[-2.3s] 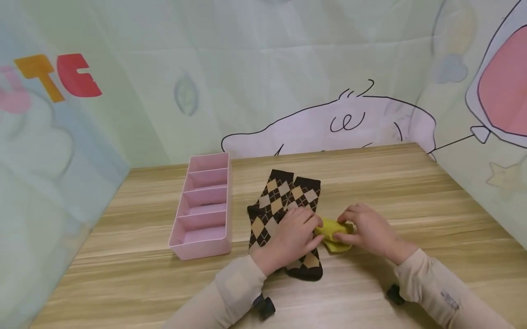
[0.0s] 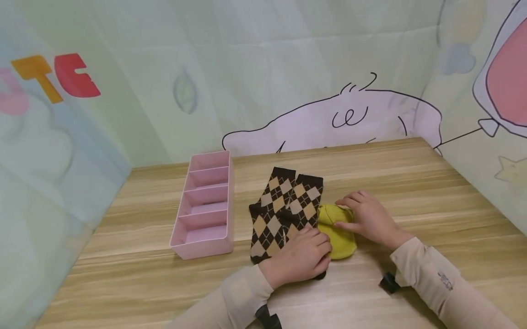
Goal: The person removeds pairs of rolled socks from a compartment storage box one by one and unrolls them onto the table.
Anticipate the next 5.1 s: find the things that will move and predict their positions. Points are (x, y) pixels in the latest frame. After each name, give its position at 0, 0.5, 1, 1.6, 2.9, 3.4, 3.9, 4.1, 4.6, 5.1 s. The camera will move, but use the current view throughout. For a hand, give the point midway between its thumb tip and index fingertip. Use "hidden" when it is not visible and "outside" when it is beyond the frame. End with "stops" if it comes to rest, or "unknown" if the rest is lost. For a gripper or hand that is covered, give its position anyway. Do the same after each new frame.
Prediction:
yellow sock with cartoon patch: (338, 236) (338, 235) (339, 234) (339, 233) (339, 228) (339, 230) (340, 229) (340, 227) stops
right hand: (325, 213) (325, 212) (325, 211) (329, 201) (326, 195) (328, 194) (329, 190) (329, 188) (330, 184) (329, 182)

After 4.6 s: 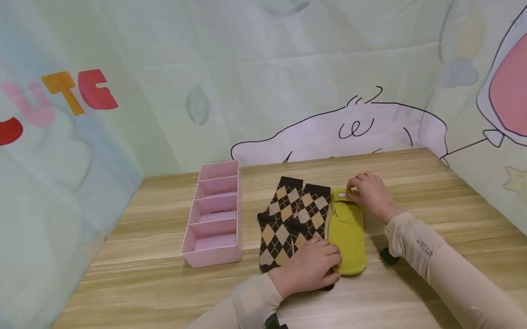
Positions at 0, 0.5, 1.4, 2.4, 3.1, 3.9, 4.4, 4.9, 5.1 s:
yellow sock with cartoon patch: (348, 234) (348, 233) (348, 232) (348, 230) (347, 228) (348, 229) (347, 227) (347, 226) (348, 221)
left hand: (328, 269) (328, 268) (328, 269) (328, 270) (329, 271) (329, 271) (329, 269) (329, 262) (329, 255)
right hand: (337, 192) (336, 191) (335, 194) (335, 185) (335, 181) (337, 181) (344, 185) (343, 187) (344, 183)

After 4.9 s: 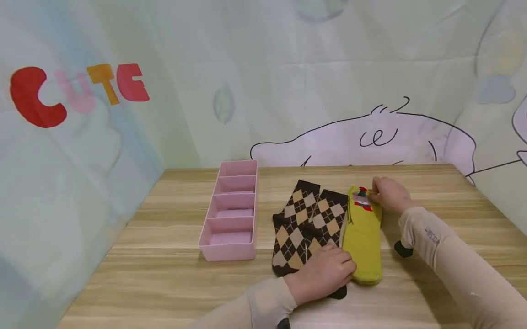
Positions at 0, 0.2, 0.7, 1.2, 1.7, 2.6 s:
yellow sock with cartoon patch: (363, 235) (364, 230) (382, 226) (402, 239) (402, 244) (402, 249)
left hand: (342, 269) (343, 262) (361, 262) (384, 277) (386, 285) (383, 299)
right hand: (360, 195) (362, 191) (378, 186) (392, 197) stops

